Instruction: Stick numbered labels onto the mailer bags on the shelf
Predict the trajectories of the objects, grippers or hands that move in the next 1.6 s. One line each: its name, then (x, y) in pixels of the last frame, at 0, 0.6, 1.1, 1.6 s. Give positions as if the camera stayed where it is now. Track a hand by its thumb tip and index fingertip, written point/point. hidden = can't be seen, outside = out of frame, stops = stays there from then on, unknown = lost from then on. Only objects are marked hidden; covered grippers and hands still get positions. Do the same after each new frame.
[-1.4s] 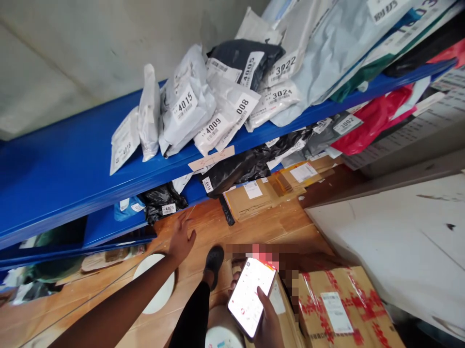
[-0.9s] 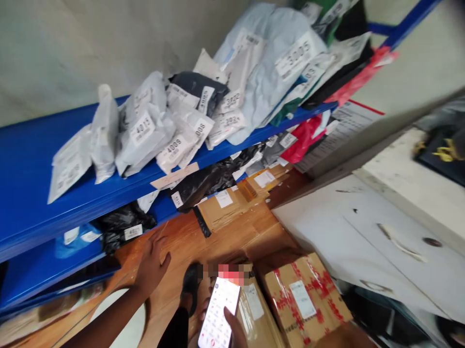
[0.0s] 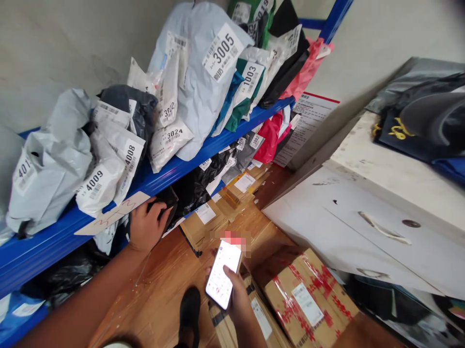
smartphone: (224, 272) (207, 208) (190, 218) (213, 212)
black plastic mailer bag: (164, 205) (146, 217) (161, 209) (155, 216)
left hand: (169, 208)/(165, 207) (149, 225)/(145, 228) (168, 221)/(166, 221) (168, 224)/(162, 229)
right hand: (224, 265)/(214, 257) (201, 206)/(202, 204) (189, 222)/(180, 209) (210, 209)/(207, 202)

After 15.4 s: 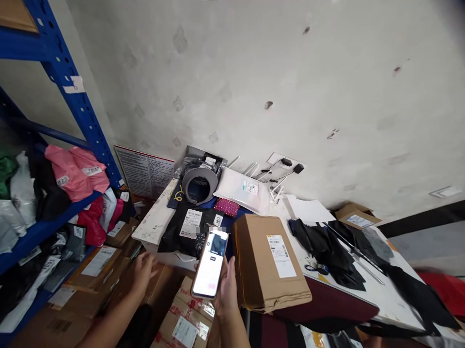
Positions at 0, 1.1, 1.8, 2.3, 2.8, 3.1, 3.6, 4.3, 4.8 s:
smartphone: (211, 263) (186, 242) (195, 294) outside outside outside outside outside outside
right hand: (231, 255)/(216, 248) (203, 233)/(185, 232) (217, 280)/(202, 266) outside/(228, 326) unknown

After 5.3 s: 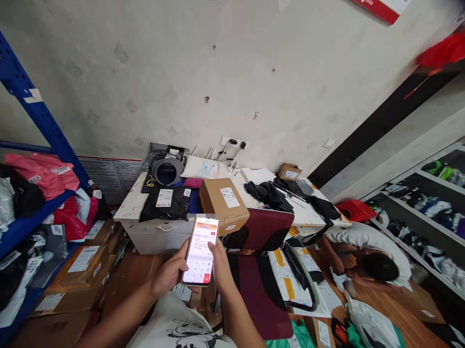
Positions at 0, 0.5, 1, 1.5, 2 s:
right hand: (208, 243)/(204, 236) (203, 255)/(204, 236) (211, 239)/(203, 239) (220, 237)/(210, 237) (206, 262)/(205, 238)

